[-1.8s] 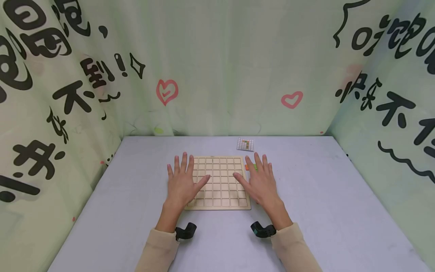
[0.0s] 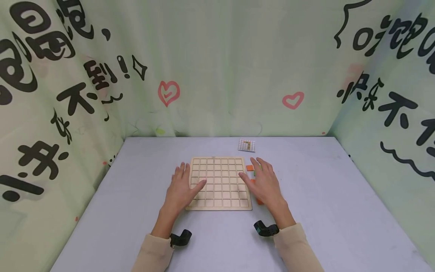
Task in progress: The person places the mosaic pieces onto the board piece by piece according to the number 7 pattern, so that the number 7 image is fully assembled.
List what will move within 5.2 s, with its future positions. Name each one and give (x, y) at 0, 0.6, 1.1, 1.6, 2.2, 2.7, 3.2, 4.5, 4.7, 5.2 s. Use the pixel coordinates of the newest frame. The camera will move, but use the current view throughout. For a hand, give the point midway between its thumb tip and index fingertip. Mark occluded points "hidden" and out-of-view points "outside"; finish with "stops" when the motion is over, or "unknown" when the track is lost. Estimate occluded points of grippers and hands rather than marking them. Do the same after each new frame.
left hand: (203, 171) (201, 178) (201, 182) (202, 185) (203, 188) (203, 190) stops
right hand: (251, 165) (252, 166) (253, 167) (255, 168) (257, 169) (257, 171) (258, 176) (257, 180) stops

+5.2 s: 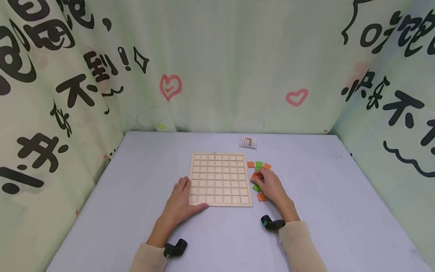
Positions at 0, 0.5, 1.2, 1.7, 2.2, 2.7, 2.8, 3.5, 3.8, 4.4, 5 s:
orange square mosaic tile: (256, 178) (254, 178) (253, 174) (248, 169) (241, 166) (234, 163) (232, 163) (222, 162) (219, 162) (213, 162) (211, 163)
right hand: (258, 177) (258, 176) (257, 174) (253, 168) (247, 165) (240, 162) (239, 163) (229, 160) (226, 160) (220, 160) (218, 160)

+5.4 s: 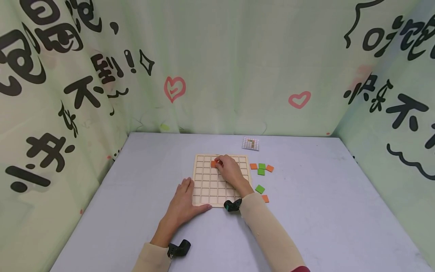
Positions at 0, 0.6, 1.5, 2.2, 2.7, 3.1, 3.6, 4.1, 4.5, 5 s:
right hand: (221, 162) (221, 163) (221, 161) (222, 162) (225, 162) (229, 161) (234, 161) (241, 161) (248, 160) (254, 162)

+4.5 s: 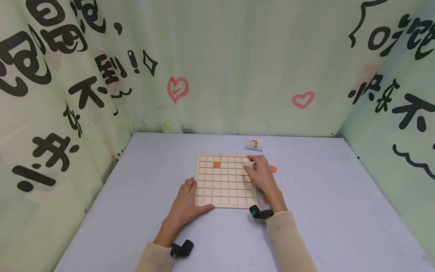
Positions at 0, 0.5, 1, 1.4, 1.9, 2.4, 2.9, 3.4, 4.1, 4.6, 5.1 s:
green square mosaic tile: (264, 172) (264, 172) (264, 172) (264, 172) (264, 172) (264, 173) (262, 170) (257, 166) (249, 164) (247, 163) (242, 160)
right hand: (251, 161) (257, 162) (264, 164) (266, 168) (266, 171) (266, 171) (265, 170) (261, 165) (255, 163) (252, 161) (248, 158)

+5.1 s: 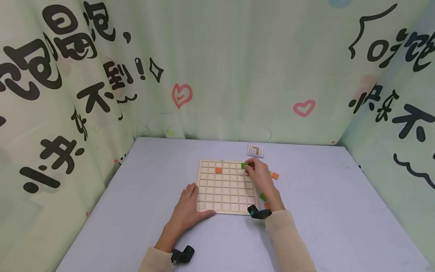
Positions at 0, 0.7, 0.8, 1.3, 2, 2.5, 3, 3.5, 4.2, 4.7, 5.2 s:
green square mosaic tile: (244, 165) (236, 165) (234, 166) (228, 167) (227, 169) stops
right hand: (250, 164) (242, 163) (241, 164) (235, 165) (234, 167) (233, 167) (233, 167) (232, 168) (233, 166) (233, 168) (233, 170)

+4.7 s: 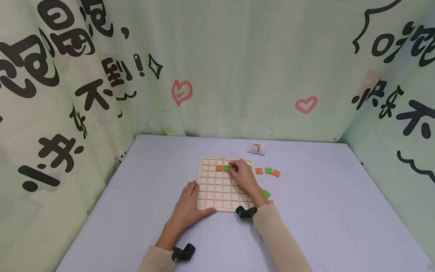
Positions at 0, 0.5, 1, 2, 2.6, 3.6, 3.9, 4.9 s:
right hand: (234, 165) (234, 168) (233, 168) (240, 164) (249, 162) (259, 162) (261, 163) (264, 168)

